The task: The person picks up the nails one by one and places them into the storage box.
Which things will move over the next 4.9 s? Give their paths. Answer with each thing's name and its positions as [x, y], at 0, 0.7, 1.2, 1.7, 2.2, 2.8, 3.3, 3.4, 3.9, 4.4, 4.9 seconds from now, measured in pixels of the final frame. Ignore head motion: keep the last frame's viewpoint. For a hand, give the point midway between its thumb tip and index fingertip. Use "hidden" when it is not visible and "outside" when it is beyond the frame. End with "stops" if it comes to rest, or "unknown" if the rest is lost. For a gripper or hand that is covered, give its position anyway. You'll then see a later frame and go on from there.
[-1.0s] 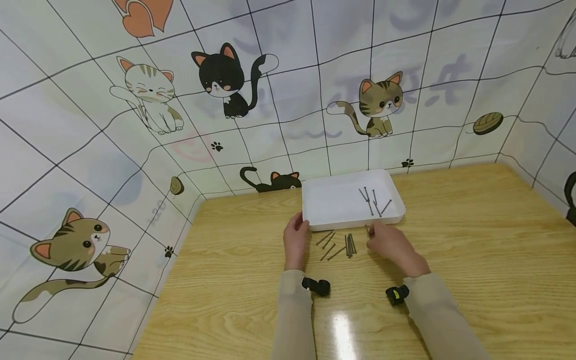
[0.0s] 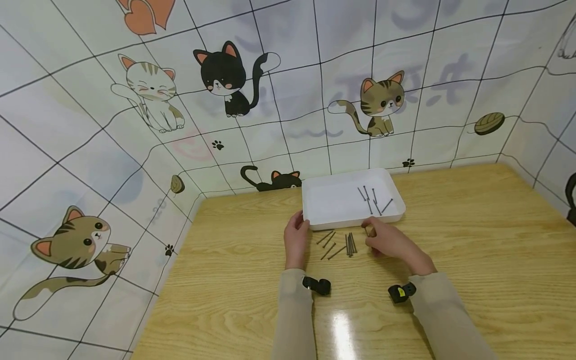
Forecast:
dark metal nail: [366, 231] [366, 210] [362, 197] [361, 196] [360, 202] [361, 203] stops
right hand: [369, 232] [369, 212] [365, 196] [363, 196] [363, 202] [365, 203] [367, 201] [367, 201] [368, 200] [365, 196] [375, 188]

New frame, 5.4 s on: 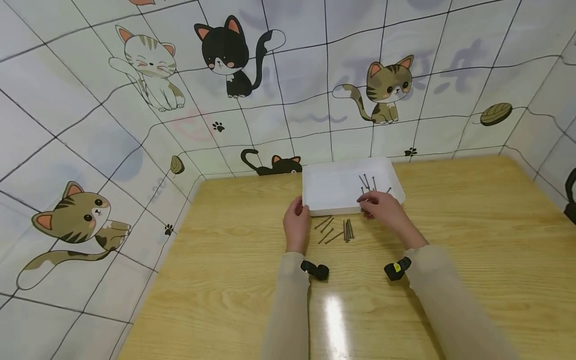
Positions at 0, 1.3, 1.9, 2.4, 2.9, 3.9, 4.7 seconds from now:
dark metal nail: [351, 229] [350, 229] [349, 230] [348, 230] [348, 229] [359, 220] [366, 200]
right hand: [363, 203] [354, 228] [353, 229] [354, 233] [353, 229] [361, 218] [366, 199]

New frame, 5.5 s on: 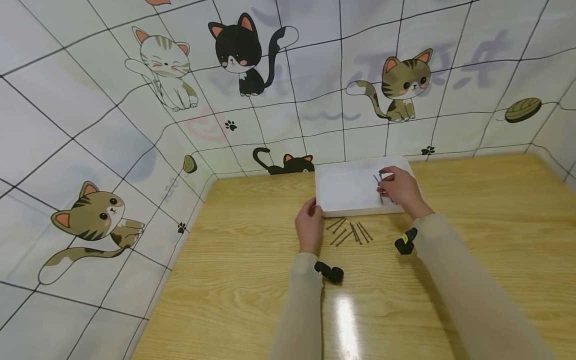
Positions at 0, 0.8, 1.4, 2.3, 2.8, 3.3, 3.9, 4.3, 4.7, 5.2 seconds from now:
right hand: [385, 177] [376, 171] [375, 174] [375, 177] [375, 171] [372, 195] [359, 219] [358, 222] [357, 225] [358, 227]

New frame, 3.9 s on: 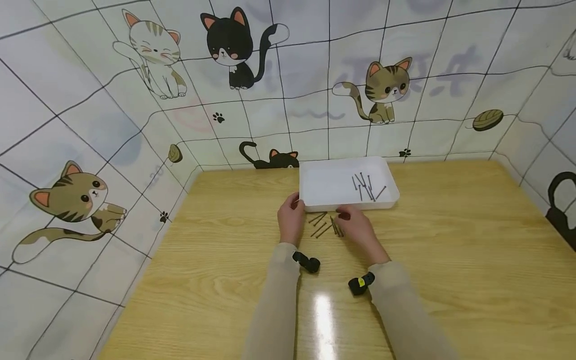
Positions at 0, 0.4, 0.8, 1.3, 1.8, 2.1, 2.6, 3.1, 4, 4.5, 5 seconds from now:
dark metal nail: [342, 223] [340, 222] [339, 222] [338, 220] [338, 221] [338, 220] [341, 213] [350, 185] [349, 191] stops
right hand: [340, 214] [339, 216] [339, 219] [340, 221] [340, 224] [340, 220] [342, 209] [352, 180] [351, 185] [350, 189] [352, 189]

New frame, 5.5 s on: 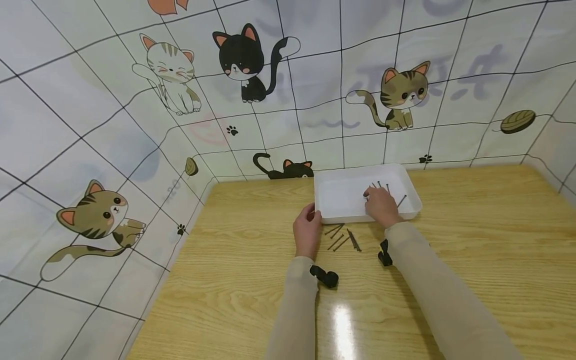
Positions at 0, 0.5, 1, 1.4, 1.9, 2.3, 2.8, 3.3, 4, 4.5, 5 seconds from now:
right hand: [371, 199] [365, 191] [356, 206] [356, 219] [359, 226] [358, 232] [353, 236] [355, 238] [364, 236] [366, 237] [368, 242]

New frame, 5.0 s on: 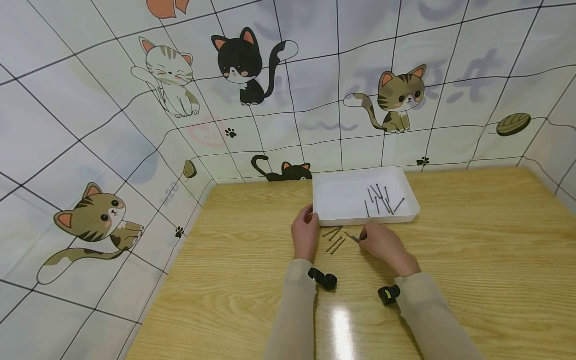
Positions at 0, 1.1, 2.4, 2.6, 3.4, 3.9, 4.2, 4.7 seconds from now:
dark metal nail: [355, 238] [355, 236] [357, 220] [355, 216] [349, 203] [354, 194] stops
right hand: [367, 244] [363, 238] [360, 219] [358, 216] [352, 199] [357, 190] stops

